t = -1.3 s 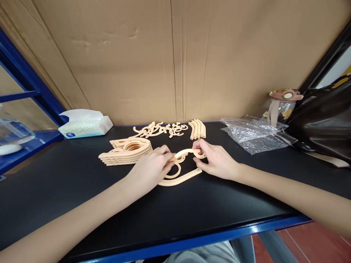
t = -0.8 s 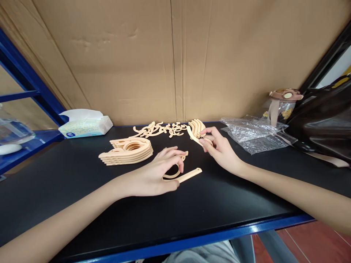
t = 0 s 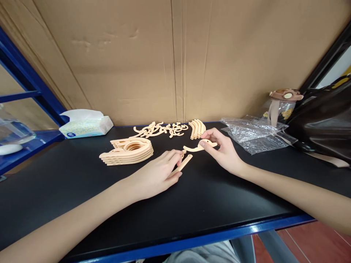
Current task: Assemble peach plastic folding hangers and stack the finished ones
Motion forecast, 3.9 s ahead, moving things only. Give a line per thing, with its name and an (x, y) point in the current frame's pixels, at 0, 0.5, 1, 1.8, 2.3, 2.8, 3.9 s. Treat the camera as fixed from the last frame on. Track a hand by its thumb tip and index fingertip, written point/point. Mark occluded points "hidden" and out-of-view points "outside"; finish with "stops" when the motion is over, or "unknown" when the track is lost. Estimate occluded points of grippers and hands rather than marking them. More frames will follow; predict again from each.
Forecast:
peach plastic curved hanger arm: (200, 147) (201, 147) (202, 154) (200, 157) stops
left hand: (180, 172)/(180, 173) (179, 170)/(180, 169) (180, 170)/(181, 170) (179, 170)/(186, 161) stops
right hand: (202, 143)/(203, 141) (202, 140)/(197, 139) (199, 145)/(202, 149) (197, 149)/(198, 152) (196, 150)/(201, 155) (196, 151)/(199, 156) (196, 152)/(198, 156)

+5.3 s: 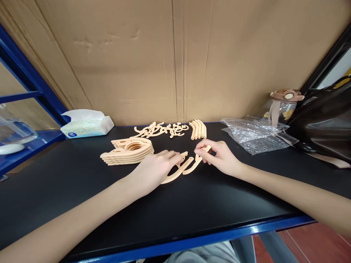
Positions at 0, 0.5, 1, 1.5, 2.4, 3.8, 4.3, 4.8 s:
peach plastic curved hanger arm: (197, 161) (196, 162) (195, 164) (195, 165) (195, 165) (203, 148) (215, 146) (200, 152)
left hand: (169, 165)/(182, 162) (170, 165)/(183, 161) (170, 166)/(184, 160) (169, 166)/(184, 161) (170, 165)/(184, 161) (175, 163)/(177, 162) (187, 180)/(182, 172) (186, 180)/(186, 171)
right hand: (196, 152)/(197, 154) (195, 154)/(195, 155) (194, 155)/(194, 156) (194, 156)/(194, 157) (194, 156)/(195, 158) (200, 147)/(194, 145) (206, 143)/(205, 150) (196, 157)/(193, 147)

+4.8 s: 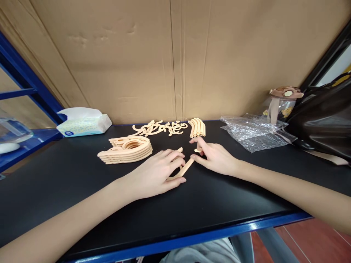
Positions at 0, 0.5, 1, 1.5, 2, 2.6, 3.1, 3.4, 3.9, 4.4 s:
peach plastic curved hanger arm: (199, 150) (194, 150) (193, 152) (194, 156) (203, 165) (210, 155) (197, 154) (197, 153) (196, 156) (196, 156)
left hand: (184, 179)/(184, 170) (186, 179)/(182, 173) (180, 173)/(181, 173) (181, 173)/(184, 167) (181, 172)/(181, 171) (181, 171)/(181, 172) (181, 171)/(178, 173) (181, 171)/(178, 173) (182, 169)/(181, 169) (182, 169)/(180, 170)
right hand: (194, 156)/(192, 145) (198, 153)/(191, 151) (194, 154)/(189, 156) (189, 161)/(203, 162) (192, 168)/(194, 159) (191, 156)/(197, 159) (199, 158)/(195, 158) (196, 158)/(188, 154) (197, 159)/(197, 163) (190, 165)/(196, 163)

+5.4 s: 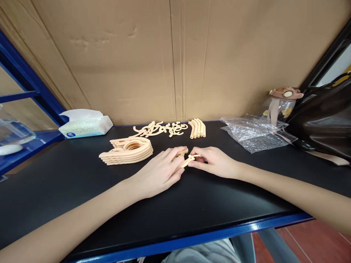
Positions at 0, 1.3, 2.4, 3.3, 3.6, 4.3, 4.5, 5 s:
peach plastic folding hanger body: (180, 164) (181, 165) (174, 169) (170, 165) (170, 165) (170, 166) (171, 166) (175, 170)
peach plastic curved hanger arm: (197, 156) (196, 161) (206, 155) (186, 168) (185, 171) (184, 174) (186, 174) (187, 173)
left hand: (183, 169)/(189, 163) (183, 169)/(192, 164) (174, 158)/(180, 163) (169, 148)/(171, 141) (168, 148)/(171, 142) (169, 151)/(174, 144) (171, 154)/(178, 147) (177, 161)/(184, 159)
right hand: (189, 165)/(193, 163) (191, 165)/(198, 167) (193, 182)/(204, 169) (196, 179)/(193, 177) (192, 185)/(193, 178) (190, 184)/(193, 179) stops

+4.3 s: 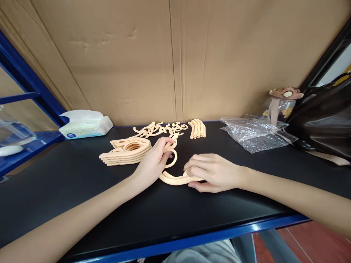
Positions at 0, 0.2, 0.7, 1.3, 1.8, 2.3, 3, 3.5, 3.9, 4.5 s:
peach plastic folding hanger body: (170, 167) (171, 166) (175, 171) (175, 169) (177, 169) (189, 171) (196, 172) (196, 171) (196, 173) (193, 177)
peach plastic curved hanger arm: (184, 175) (186, 174) (187, 174) (185, 167) (185, 167) (197, 169) (204, 169) (202, 166) (202, 168) (196, 167)
left hand: (169, 151)/(174, 144) (172, 154)/(178, 148) (177, 162)/(184, 159) (179, 162)/(183, 160) (169, 157)/(182, 157) (176, 164)/(187, 161) (183, 172)/(195, 167) (187, 178)/(193, 171) (189, 182)/(196, 164) (192, 196)/(192, 161)
right hand: (190, 184)/(193, 180) (191, 182)/(193, 180) (190, 184)/(192, 178) (190, 173)/(189, 167) (193, 161)/(191, 160) (196, 153)/(192, 155) (197, 149)/(196, 152) (193, 154)/(193, 156) (191, 158)/(191, 157) (191, 158)/(189, 155)

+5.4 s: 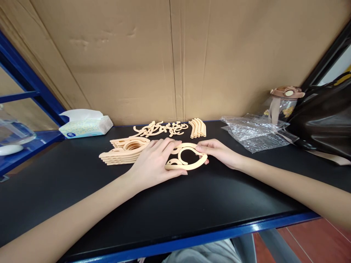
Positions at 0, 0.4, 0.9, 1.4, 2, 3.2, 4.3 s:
peach plastic folding hanger body: (186, 156) (185, 159) (183, 165) (183, 166) (184, 167) (127, 138) (129, 143)
peach plastic curved hanger arm: (187, 147) (187, 149) (187, 155) (186, 156) (187, 157) (128, 132) (130, 137)
left hand: (187, 172)/(182, 146) (186, 178)/(184, 146) (188, 182)/(189, 150) (187, 183)/(189, 151) (190, 185)/(190, 153) (135, 146)/(135, 126) (139, 147)/(140, 135)
right hand: (195, 148)/(200, 157) (194, 156)/(198, 162) (193, 167)/(191, 166) (191, 163)/(188, 166) (195, 146)/(190, 164) (195, 145)/(191, 157) (193, 148)/(191, 160)

